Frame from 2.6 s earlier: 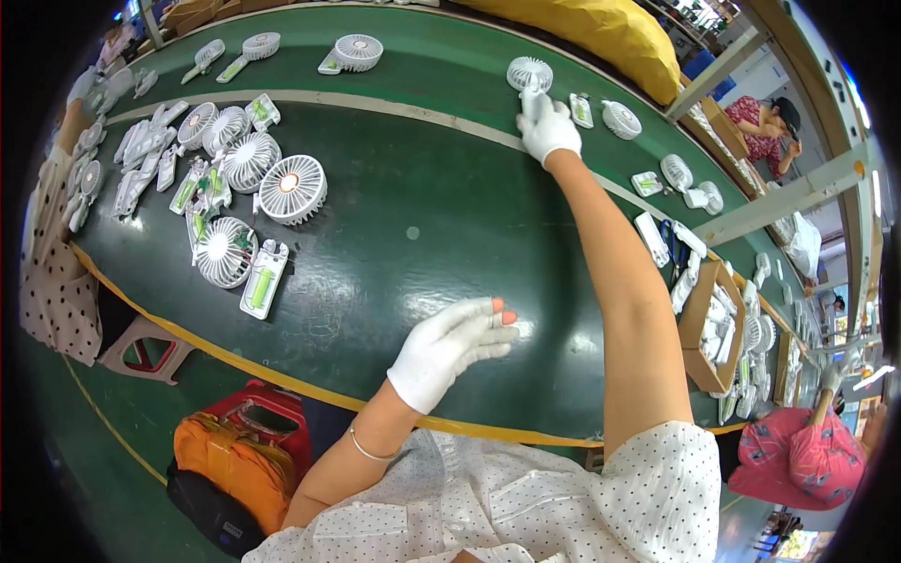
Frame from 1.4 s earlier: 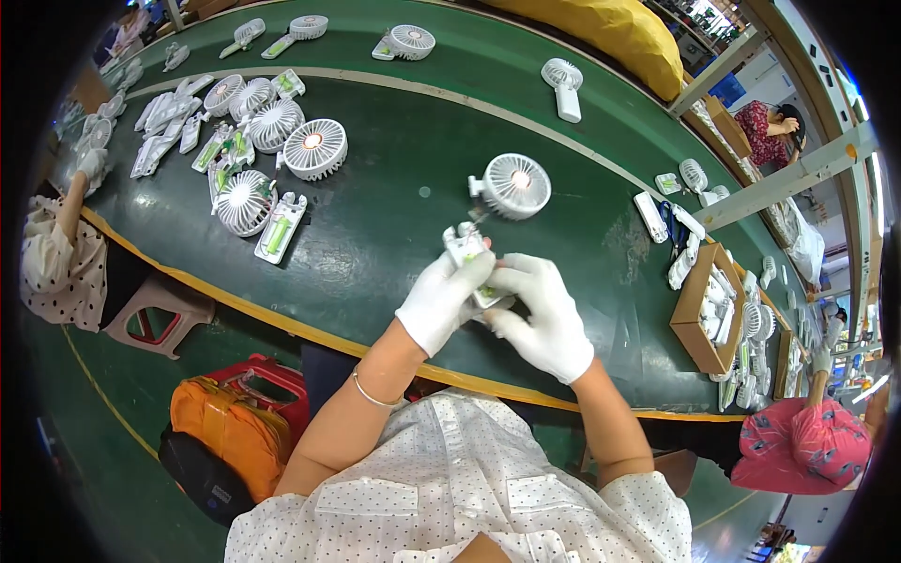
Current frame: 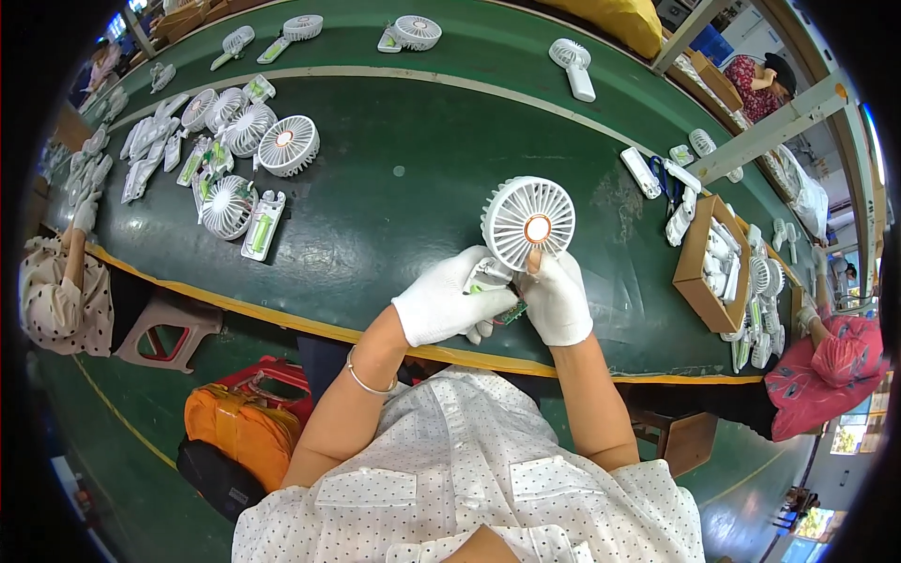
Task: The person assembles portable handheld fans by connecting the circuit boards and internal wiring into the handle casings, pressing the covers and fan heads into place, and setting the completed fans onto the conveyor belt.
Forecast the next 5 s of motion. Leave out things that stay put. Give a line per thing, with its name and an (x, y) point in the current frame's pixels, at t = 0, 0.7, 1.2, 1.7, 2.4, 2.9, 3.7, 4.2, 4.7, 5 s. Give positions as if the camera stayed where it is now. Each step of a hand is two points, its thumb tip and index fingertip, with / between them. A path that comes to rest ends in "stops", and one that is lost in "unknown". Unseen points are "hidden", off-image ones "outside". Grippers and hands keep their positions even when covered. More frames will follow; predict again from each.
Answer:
white handheld fan: (517, 246) (472, 223) (480, 230) (484, 231) (488, 234) (480, 235) (483, 241) stops
left hand: (510, 289)/(505, 280) (468, 234)/(480, 244) (477, 243)/(481, 246) (479, 244)/(482, 251) (478, 242)/(494, 254) (467, 230)/(490, 252) (475, 249)/(478, 241) (468, 235)/(486, 252) (485, 250)/(490, 263) (487, 253)/(495, 269)
right hand: (536, 250)/(510, 228) (497, 281)/(473, 264) (506, 293)/(500, 275) (507, 282)/(490, 268) (517, 260)/(519, 247) (505, 264)/(498, 248) (502, 277)/(482, 257) (491, 284)/(475, 263) (502, 275)/(497, 266) (521, 219)/(541, 179)

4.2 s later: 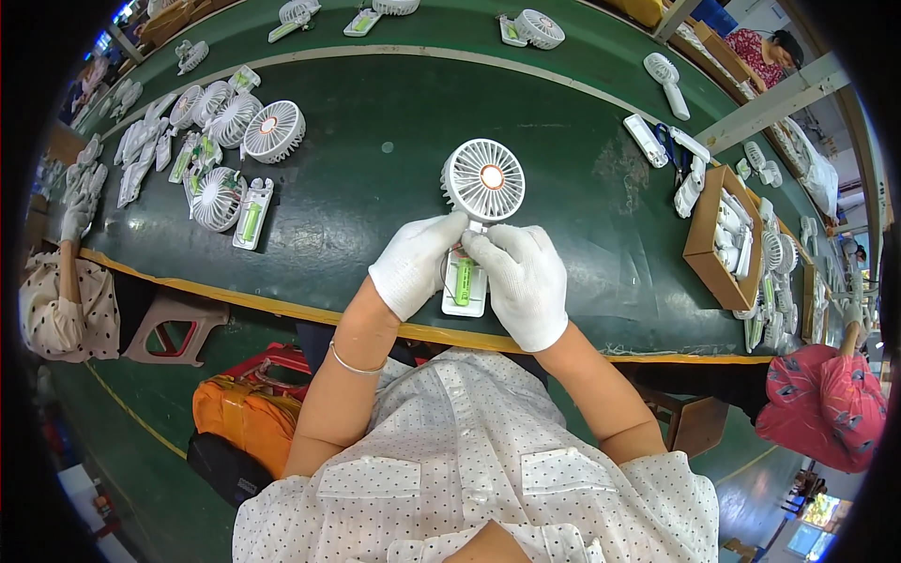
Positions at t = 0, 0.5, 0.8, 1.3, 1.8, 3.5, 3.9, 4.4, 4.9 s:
white handheld fan: (479, 215) (480, 217) (485, 221) (482, 224) (440, 190) (467, 197) (462, 195) stops
white plastic handle cover: (645, 141) (645, 141) (645, 141) (645, 141) (645, 141) (580, 166) (521, 225) (492, 234) (472, 232)
left hand: (460, 211)/(482, 228) (480, 226)/(487, 240) (482, 229)/(492, 245) (483, 238)/(494, 247) (456, 195)/(470, 189) (488, 230)/(495, 222) (485, 231)/(484, 220) (477, 251)/(491, 207) (474, 231)/(481, 199)
right hand: (487, 261)/(469, 240) (499, 252)/(493, 242) (517, 192)/(536, 150) (498, 220)/(510, 167) (464, 242)/(476, 215) (585, 186)/(582, 151) (525, 247)/(533, 198) (496, 246)/(506, 201) (474, 277)/(478, 236)

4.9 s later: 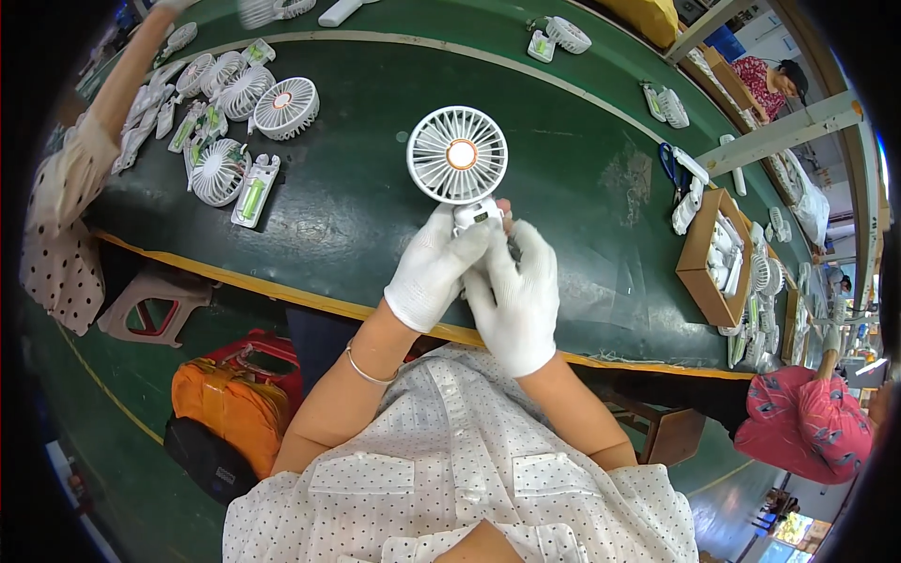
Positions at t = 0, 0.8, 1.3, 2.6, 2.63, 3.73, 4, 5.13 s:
white handheld fan: (469, 190) (486, 213) (523, 77) (568, 38) stops
white handheld fan: (559, 38) (559, 38) (559, 38) (516, 141) (492, 152) (516, 144) (522, 153) (443, 197)
white plastic handle cover: (481, 228) (484, 261) (521, 88) (716, 109) stops
left hand: (484, 227)/(492, 196) (501, 258)/(511, 225) (494, 229)/(499, 206) (513, 220)/(498, 190) (514, 220)/(498, 188) (485, 171)/(495, 167) (489, 204)/(493, 189) (468, 205)/(478, 215)
right hand: (478, 273)/(487, 232) (498, 289)/(487, 293) (555, 120)/(566, 99) (564, 200)/(560, 192) (552, 214)/(551, 202) (573, 153)/(531, 151) (542, 208)/(535, 188) (517, 230)/(508, 201)

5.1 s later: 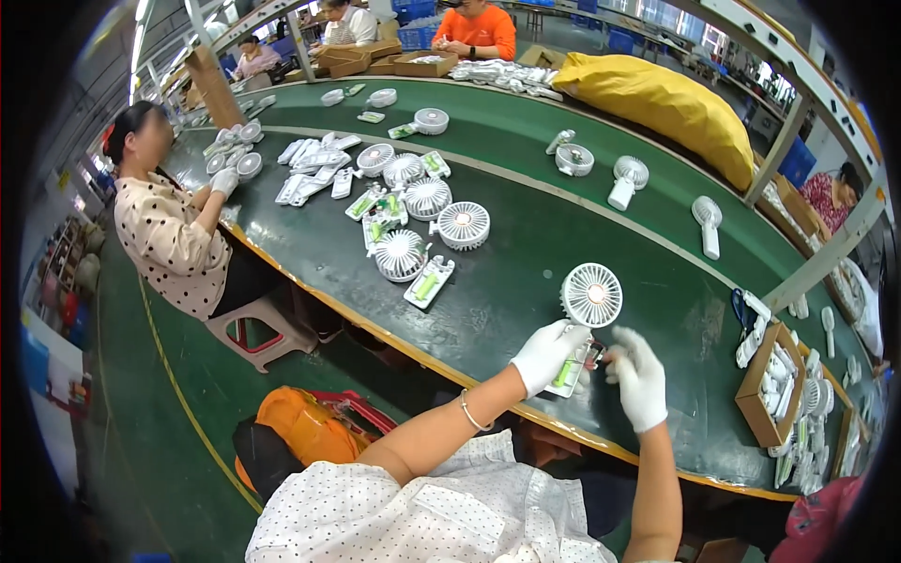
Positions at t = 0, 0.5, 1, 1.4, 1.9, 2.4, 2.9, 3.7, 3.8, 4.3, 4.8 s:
white handheld fan: (584, 321) (598, 354) (608, 364) (614, 365) (610, 361) (605, 359) (605, 350) stops
left hand: (590, 331)/(594, 341) (597, 357)/(596, 369) (603, 370)/(604, 384) (608, 376)/(604, 389) (609, 366)/(603, 380) (612, 355)/(609, 374) (609, 351)/(611, 374) (601, 349)/(600, 369) (603, 353)/(601, 371) (606, 361)/(605, 375) (600, 356)/(606, 372)
right hand: (619, 356)/(616, 333) (611, 382)/(607, 354) (608, 398)/(602, 376) (604, 410)/(600, 385) (595, 419)/(592, 397) (614, 390)/(613, 375) (610, 389)/(605, 370) (624, 387)/(624, 363) (623, 395)/(620, 371) (620, 381)/(624, 368) (622, 376)/(625, 363)

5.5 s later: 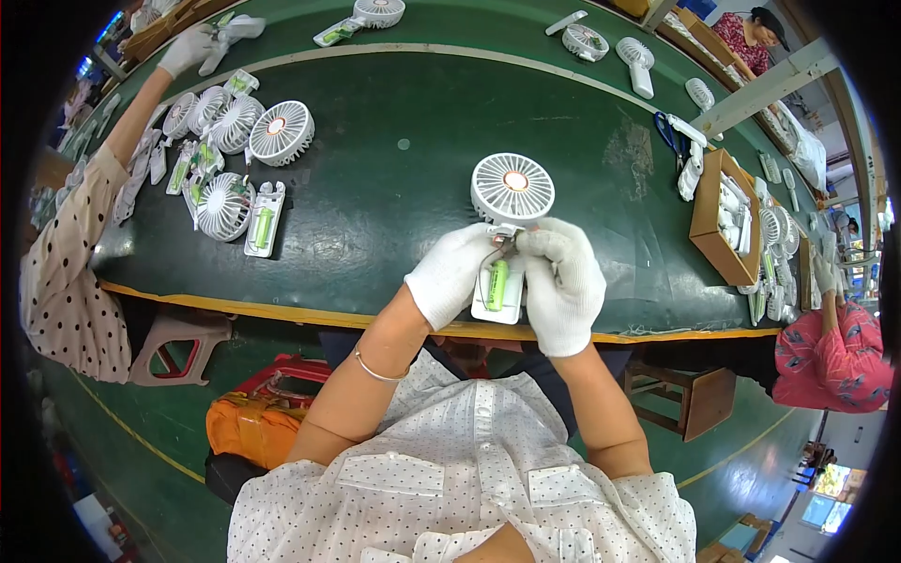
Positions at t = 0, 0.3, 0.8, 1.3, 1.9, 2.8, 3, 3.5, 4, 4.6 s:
white handheld fan: (507, 225) (511, 226) (513, 228) (514, 233) (511, 239) (473, 201) (491, 207) (520, 213) (531, 212) (493, 194)
white plastic handle cover: (687, 129) (687, 129) (687, 129) (687, 129) (687, 129) (687, 129) (687, 129) (680, 130) (674, 130) (526, 239)
left hand: (505, 237)/(520, 244) (498, 227)/(524, 238) (508, 232)/(527, 251) (503, 237)/(520, 250) (514, 267)/(514, 253) (499, 217)/(517, 213) (514, 240)/(526, 227) (535, 254)/(540, 246) (551, 252)/(553, 240) (514, 236)/(517, 219)
right hand: (531, 251)/(529, 244) (532, 250)/(536, 233) (539, 259)/(538, 238) (534, 265)/(523, 248) (520, 285)/(512, 266) (513, 248)/(522, 236) (527, 249)/(530, 238) (683, 132)/(678, 116) (681, 150)/(680, 122) (532, 278)/(545, 227)

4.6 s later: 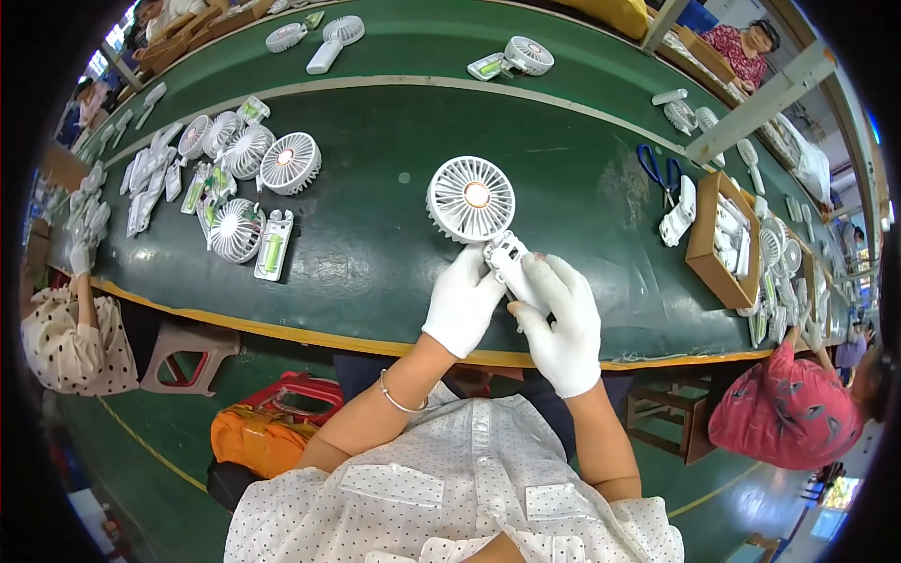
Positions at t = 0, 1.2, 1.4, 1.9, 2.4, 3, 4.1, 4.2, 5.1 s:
white handheld fan: (486, 228) (483, 267) (489, 257) (535, 189) (516, 54) (553, 61) stops
white handheld fan: (514, 59) (514, 59) (514, 59) (514, 59) (514, 59) (603, 80) (494, 239) (500, 254) (608, 330)
white plastic handle cover: (515, 272) (518, 316) (515, 306) (556, 231) (528, 65) (575, 78) stops
left hand: (505, 268)/(508, 251) (509, 303)/(513, 265) (510, 302)/(516, 265) (507, 273)/(512, 249) (541, 293)/(547, 267) (543, 287)/(555, 269) (475, 237)/(494, 234) (483, 243)/(497, 239) (522, 294)/(524, 280)
right hand: (523, 308)/(534, 260) (501, 342)/(504, 326) (502, 338)/(501, 333) (558, 239)/(552, 236) (533, 81)/(540, 56) (569, 98)/(588, 75) (487, 326)/(480, 302) (494, 332)/(491, 310) (602, 335)/(569, 312)

